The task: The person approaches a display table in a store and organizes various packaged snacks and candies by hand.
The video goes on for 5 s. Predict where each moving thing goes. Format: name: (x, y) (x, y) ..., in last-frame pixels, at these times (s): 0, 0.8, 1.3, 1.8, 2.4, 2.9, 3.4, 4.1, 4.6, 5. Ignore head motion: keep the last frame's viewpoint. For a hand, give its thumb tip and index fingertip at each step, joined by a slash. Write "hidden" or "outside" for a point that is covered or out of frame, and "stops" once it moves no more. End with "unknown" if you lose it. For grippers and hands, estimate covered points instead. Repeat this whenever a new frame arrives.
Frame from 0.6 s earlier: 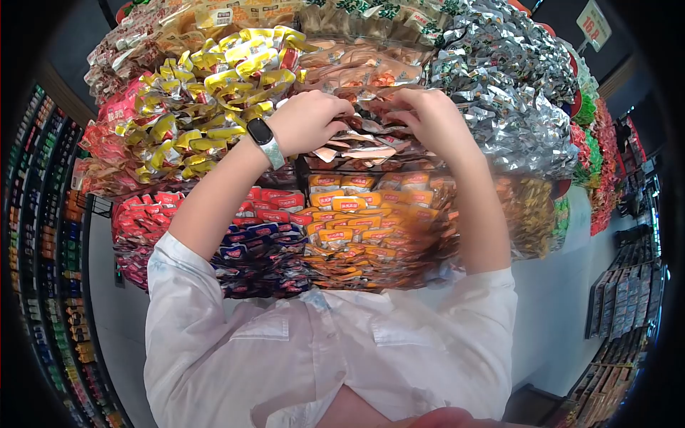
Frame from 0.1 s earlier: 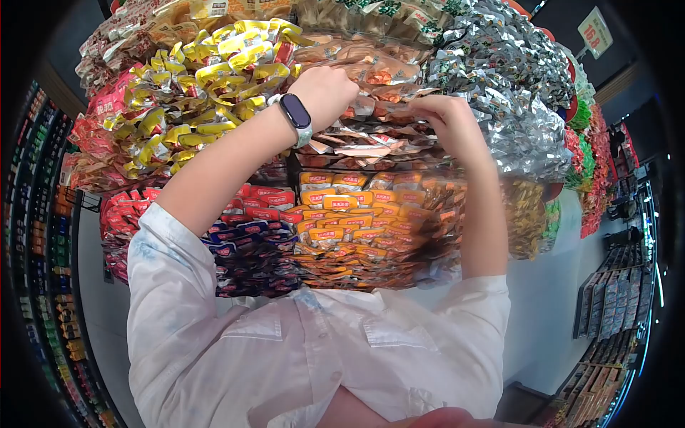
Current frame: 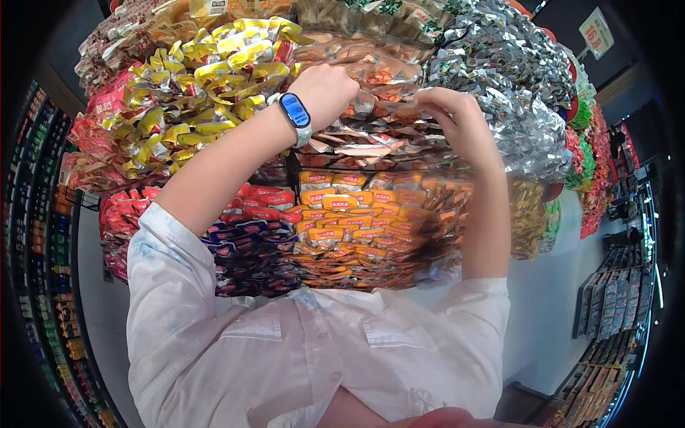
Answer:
long orange-brown snack packet with white label: hidden hidden hidden hidden hidden hidden (365, 82) (404, 60) (412, 79) (453, 76)
left hand: (341, 98)/(333, 98) (344, 108)/(335, 107) (338, 171)/(333, 121) (343, 155)/(331, 117) (319, 91)/(314, 89) (292, 88)/(299, 88) (329, 87)/(325, 83) (316, 104)/(320, 103) (349, 98)/(341, 89) (376, 93)/(372, 83)
right hand: (427, 108)/(419, 99) (374, 128)/(371, 127) (371, 123)/(368, 116) (350, 94)/(343, 88) (338, 95)/(341, 94) (390, 97)/(386, 88) (394, 93)/(396, 90) (471, 56)/(471, 45) (472, 70)/(475, 61) (512, 84)/(515, 75)

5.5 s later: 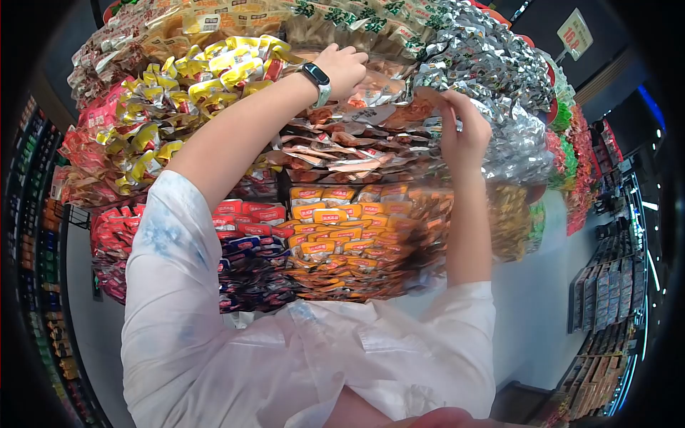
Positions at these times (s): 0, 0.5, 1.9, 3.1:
long orange-brown snack packet with white label: (392, 113) (365, 116) hidden hidden
left hand: (352, 85)/(349, 83) (355, 88)/(350, 85) (370, 111)/(375, 111) (360, 357)/(361, 357)
right hand: (445, 101)/(448, 93) (385, 121)/(379, 115) (430, 284)/(426, 281) (396, 373)/(393, 374)

